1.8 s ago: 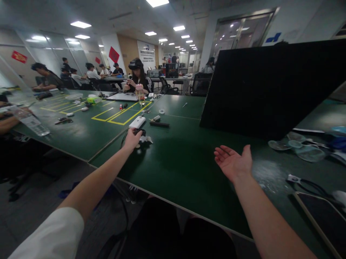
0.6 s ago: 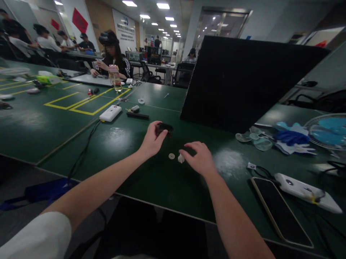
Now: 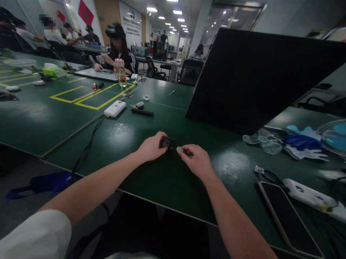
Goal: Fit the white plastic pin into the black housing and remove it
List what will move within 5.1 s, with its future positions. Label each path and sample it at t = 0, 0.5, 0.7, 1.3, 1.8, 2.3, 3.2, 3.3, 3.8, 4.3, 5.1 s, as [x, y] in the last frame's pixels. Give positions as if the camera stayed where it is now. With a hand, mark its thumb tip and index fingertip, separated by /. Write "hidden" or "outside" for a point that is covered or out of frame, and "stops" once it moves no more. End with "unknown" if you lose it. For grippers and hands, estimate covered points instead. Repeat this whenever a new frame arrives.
black plastic housing: [168, 143] [171, 149] [171, 148] [169, 151] [170, 151] [169, 150] [170, 151] [170, 151] [153, 141] [118, 139] [161, 133]
white plastic pin: [188, 159] [188, 159] [188, 159] [181, 150] [180, 151] [177, 151] [181, 153] [180, 153] [163, 143] [125, 137] hidden
small white gear wheel: [179, 150] [173, 150] [170, 148] [172, 151] [172, 151] [172, 151] [174, 153] [174, 152] [157, 141] hidden hidden
left hand: [167, 148]/[167, 137] [172, 155]/[172, 144] [170, 153]/[171, 142] [172, 158]/[171, 146] [172, 158]/[170, 147] [172, 157]/[170, 147] [173, 159]/[172, 148] [173, 159]/[172, 148] [156, 147]/[155, 136] [116, 138]/[124, 130] [161, 136]/[159, 128]
right hand: [180, 152]/[179, 151] [183, 152]/[179, 150] [191, 156]/[188, 150] [182, 149]/[181, 147] [181, 151]/[180, 149] [182, 152]/[180, 152] [222, 139]/[203, 140] [231, 143]/[209, 141] [235, 143]/[209, 140] [229, 141]/[208, 139] [235, 142]/[209, 140]

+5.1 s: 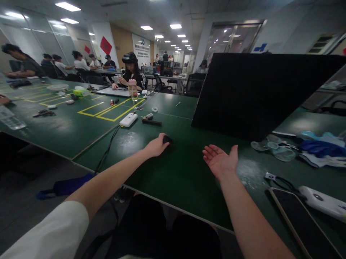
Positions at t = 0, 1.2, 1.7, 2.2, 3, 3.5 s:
black plastic housing: [168, 140] [173, 148] [173, 152] [175, 152] stops
white plastic pin: hidden [182, 156] hidden hidden [191, 151] [181, 154]
small white gear wheel: hidden [194, 151] [176, 152] [178, 154] stops
left hand: [168, 143]/[166, 136] [173, 152]/[173, 143] [175, 158]/[177, 148] [177, 159]/[178, 149] [175, 158]/[174, 149] [177, 160]/[175, 152]
right hand: [238, 147]/[213, 145] [195, 152]/[194, 149] [181, 152]/[178, 151] [184, 151]/[181, 147] [194, 148]/[192, 146] [184, 154]/[182, 152]

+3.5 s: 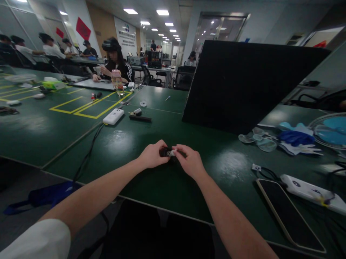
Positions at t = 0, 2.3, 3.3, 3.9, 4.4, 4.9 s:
black plastic housing: [167, 152] [137, 132] [156, 136] [164, 153] [165, 154] [168, 154]
white plastic pin: [173, 153] hidden hidden hidden hidden [194, 150]
left hand: [168, 158]/[166, 150] [141, 135]/[135, 128] [157, 140]/[153, 133] [167, 159]/[169, 148] [168, 162]/[171, 151] [167, 159]/[168, 148]
right hand: [176, 152]/[173, 150] [222, 138]/[206, 141] [169, 158]/[168, 152] [170, 157]/[165, 155] [171, 155]/[170, 154] [183, 149]/[184, 145]

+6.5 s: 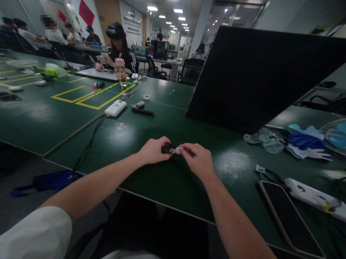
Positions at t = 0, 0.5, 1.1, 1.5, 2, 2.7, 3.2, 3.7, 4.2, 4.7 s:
black plastic housing: [168, 149] [168, 149] [162, 145] [123, 133] [117, 121] [180, 141] [174, 125] [173, 141] [171, 146] [173, 146]
white plastic pin: [178, 150] [178, 151] [172, 146] [130, 134] [173, 157] stops
small white gear wheel: [172, 150] [171, 150] [166, 147] hidden hidden hidden [188, 151] [186, 143] [175, 146] [177, 148]
left hand: [171, 155]/[170, 145] [171, 156]/[171, 145] [163, 152]/[163, 141] [123, 138]/[128, 128] [120, 123]/[117, 115] [182, 145]/[180, 135] [175, 127]/[173, 122] [170, 145]/[172, 134] [174, 153]/[176, 141] [174, 154]/[176, 142]
right hand: [182, 150]/[180, 147] [212, 136]/[197, 139] [229, 141]/[210, 140] [225, 139]/[208, 139] [224, 139]/[208, 140] [227, 138]/[208, 139] [195, 145]/[194, 145] [187, 144]/[187, 142] [180, 145]/[178, 143] [180, 146]/[180, 141]

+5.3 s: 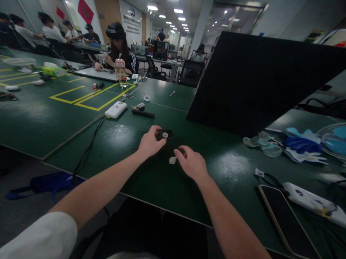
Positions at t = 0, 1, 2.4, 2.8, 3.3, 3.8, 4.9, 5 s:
black plastic housing: [164, 134] [172, 150] hidden [121, 124] [171, 140] [183, 137] [172, 147] [172, 146]
white plastic pin: [172, 160] [180, 152] [131, 141] [176, 168] stops
small white gear wheel: [165, 135] [175, 152] hidden hidden hidden [187, 152] [175, 147] [174, 147]
left hand: [165, 140]/[163, 131] [174, 157]/[175, 147] [125, 139]/[134, 136] [123, 124]/[117, 118] [171, 144]/[169, 135] [183, 139]/[180, 130] [173, 151]/[174, 141] [172, 150]/[173, 140]
right hand: [175, 152]/[177, 150] [182, 151]/[180, 151] [233, 141]/[209, 140] [226, 139]/[203, 141] [232, 141]/[208, 143] [206, 141]/[200, 145] [181, 147]/[180, 143] [183, 147]/[183, 143]

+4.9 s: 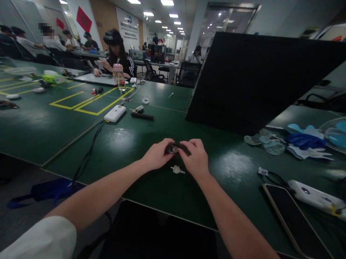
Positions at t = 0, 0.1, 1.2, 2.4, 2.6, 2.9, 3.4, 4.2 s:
black plastic housing: [172, 148] [172, 147] [171, 152] [168, 152] [148, 146] [124, 135] [121, 125] [204, 166]
white plastic pin: [177, 170] [177, 170] [191, 148] [177, 151] [157, 146] [131, 140] [127, 133] hidden
small white gear wheel: [175, 149] [174, 148] [172, 152] [171, 152] [150, 146] [138, 143] [121, 138] hidden
left hand: [173, 153]/[174, 143] [172, 152]/[173, 141] [172, 156]/[172, 147] [170, 158]/[169, 146] [151, 151]/[150, 141] [122, 143]/[129, 138] [122, 125]/[117, 120] [205, 170]/[205, 157]
right hand: [181, 148]/[180, 144] [183, 149]/[183, 144] [190, 150]/[189, 144] [235, 145]/[218, 142] [236, 146]/[220, 144] [232, 143]/[216, 142] [231, 142]/[214, 142] [238, 142]/[217, 144]

